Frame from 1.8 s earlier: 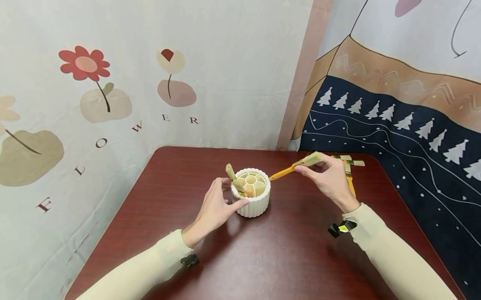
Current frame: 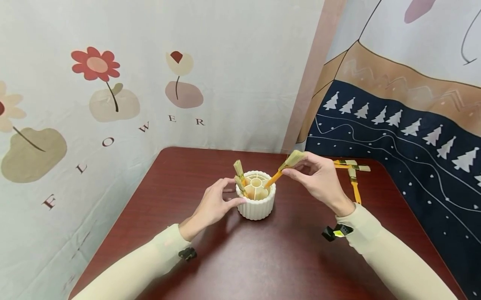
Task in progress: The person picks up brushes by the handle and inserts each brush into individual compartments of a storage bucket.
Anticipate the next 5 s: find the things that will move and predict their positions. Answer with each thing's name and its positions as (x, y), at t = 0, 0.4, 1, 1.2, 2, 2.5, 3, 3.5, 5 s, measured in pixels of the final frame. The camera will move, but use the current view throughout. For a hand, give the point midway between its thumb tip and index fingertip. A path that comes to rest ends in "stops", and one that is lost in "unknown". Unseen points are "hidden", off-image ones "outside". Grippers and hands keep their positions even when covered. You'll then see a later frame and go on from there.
orange-handled paintbrush: (283, 169) (276, 173) (268, 178) (266, 180) (260, 187) (260, 192) (258, 193) (257, 194) (250, 192)
right hand: (280, 169) (273, 174) (265, 181) (262, 182) (257, 191) (255, 196) (254, 198) (252, 198) (264, 193)

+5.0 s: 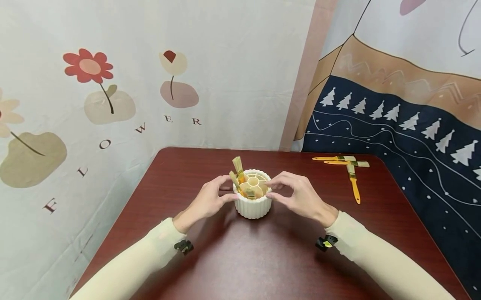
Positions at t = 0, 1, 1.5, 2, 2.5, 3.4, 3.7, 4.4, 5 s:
orange-handled paintbrush: (353, 181) (353, 181) (353, 181) hidden hidden (353, 181) (353, 181) (352, 177) (343, 175)
right hand: (260, 192) (285, 180) (300, 175) (314, 171) (331, 168) (347, 176) (347, 175) (345, 171) (336, 165)

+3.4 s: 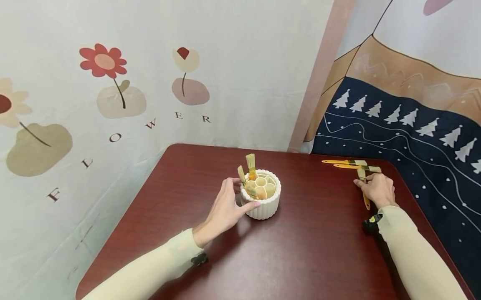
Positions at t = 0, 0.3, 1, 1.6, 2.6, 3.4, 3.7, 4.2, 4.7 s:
orange-handled paintbrush: (364, 186) (364, 186) (363, 182) (355, 179) (326, 174) (307, 172) (300, 172) (294, 171) (285, 174)
right hand: (357, 180) (357, 180) (356, 175) (347, 169) (322, 166) (302, 166) (296, 165) (289, 167) (281, 171)

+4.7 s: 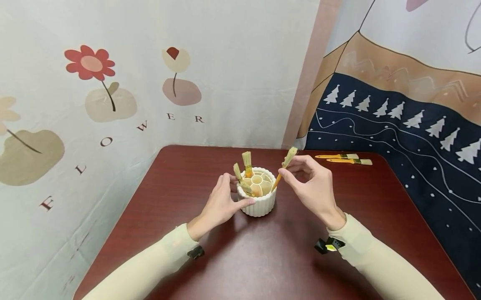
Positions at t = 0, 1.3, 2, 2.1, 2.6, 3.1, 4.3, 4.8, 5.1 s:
orange-handled paintbrush: (283, 170) (275, 186) (272, 187) (271, 187) (269, 188) (267, 189) (253, 192) stops
left hand: (240, 192) (240, 192) (239, 192) (239, 192) (239, 192) (238, 192) (235, 182) (233, 183) (236, 191)
right hand: (277, 168) (270, 189) (264, 192) (264, 192) (264, 194) (265, 194) (294, 179) (314, 170) (327, 166)

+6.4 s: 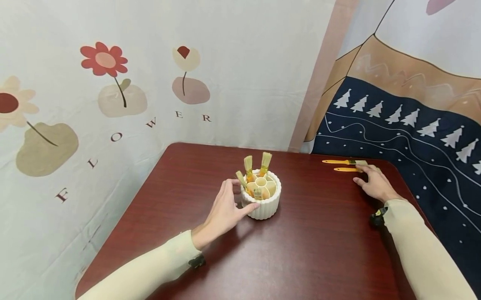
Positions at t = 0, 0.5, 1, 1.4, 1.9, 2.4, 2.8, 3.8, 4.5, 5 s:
orange-handled paintbrush: (358, 170) (358, 169) (358, 172) (357, 169) (352, 169) (340, 167) (333, 164) (316, 165) (300, 171) (286, 177)
right hand: (351, 173) (358, 170) (358, 173) (357, 171) (347, 170) (336, 166) (332, 165) (316, 163) (300, 168) (285, 176)

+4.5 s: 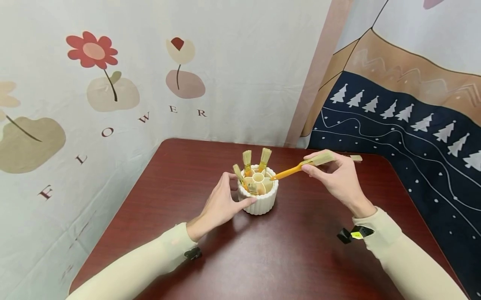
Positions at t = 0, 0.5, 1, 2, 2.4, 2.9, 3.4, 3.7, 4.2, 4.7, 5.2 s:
orange-handled paintbrush: (302, 167) (290, 173) (279, 182) (273, 189) (272, 188) (271, 188) (272, 187) (272, 186) (272, 186) (266, 189) (266, 189)
right hand: (299, 164) (285, 172) (274, 186) (265, 192) (265, 191) (263, 191) (262, 191) (262, 191) (266, 188) (285, 176) (307, 164)

